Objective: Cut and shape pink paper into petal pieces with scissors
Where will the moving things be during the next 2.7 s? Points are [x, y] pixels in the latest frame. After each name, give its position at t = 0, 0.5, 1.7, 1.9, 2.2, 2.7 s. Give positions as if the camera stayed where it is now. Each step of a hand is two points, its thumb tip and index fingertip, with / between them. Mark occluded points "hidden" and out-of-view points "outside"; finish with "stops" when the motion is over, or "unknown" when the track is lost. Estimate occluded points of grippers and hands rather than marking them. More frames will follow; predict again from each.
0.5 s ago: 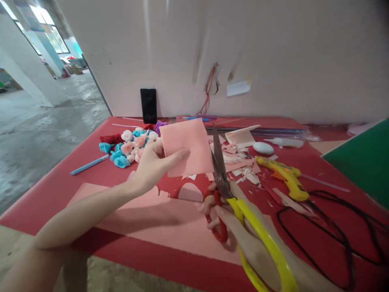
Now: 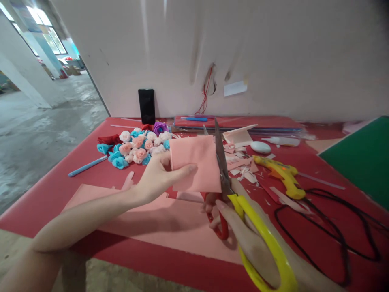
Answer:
folded pink paper square: [195, 164] [196, 166] [201, 185] [200, 190] [202, 183] [201, 166]
large scissors with yellow and red handles: hidden [233, 195] [248, 184] [251, 181] [258, 180] [267, 177]
left hand: [197, 166]/[189, 175] [199, 168]/[195, 171] [195, 156]/[199, 176] [187, 157]/[195, 177] [198, 166]/[190, 178] [190, 151]/[181, 163]

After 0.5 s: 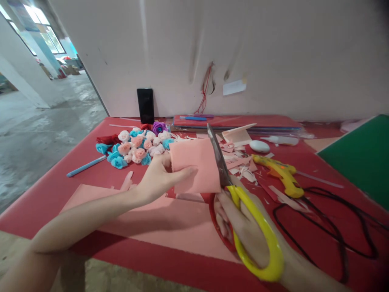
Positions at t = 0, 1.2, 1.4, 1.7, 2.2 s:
folded pink paper square: [194, 165] [200, 185] [199, 190] [201, 182] [200, 165]
large scissors with yellow and red handles: [232, 195] [247, 183] [250, 181] [257, 179] [265, 176]
left hand: [197, 168]/[194, 170] [193, 155]/[198, 175] [186, 157]/[194, 176] [197, 166]/[189, 177] [189, 150]/[180, 162]

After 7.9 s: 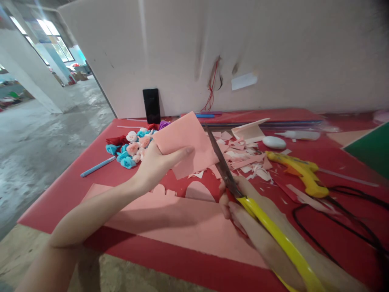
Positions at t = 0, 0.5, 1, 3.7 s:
folded pink paper square: [185, 145] [186, 146] [184, 144] [194, 157]
left hand: [193, 151]/[189, 138] [195, 150]/[189, 141] [194, 148]/[189, 138] [202, 164]/[196, 156]
right hand: [221, 197]/[210, 184] [231, 205]/[216, 195] [221, 197]/[209, 185] [224, 202]/[215, 188]

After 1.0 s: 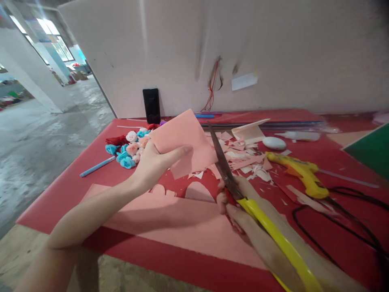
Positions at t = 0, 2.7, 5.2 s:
folded pink paper square: [184, 144] [194, 157] [201, 171]
large scissors with yellow and red handles: [241, 204] [241, 203] [243, 189]
left hand: [194, 148]/[189, 138] [202, 165]/[196, 157] [208, 174]/[202, 164]
right hand: [220, 198]/[209, 185] [224, 203]/[215, 189] [237, 184]/[226, 189]

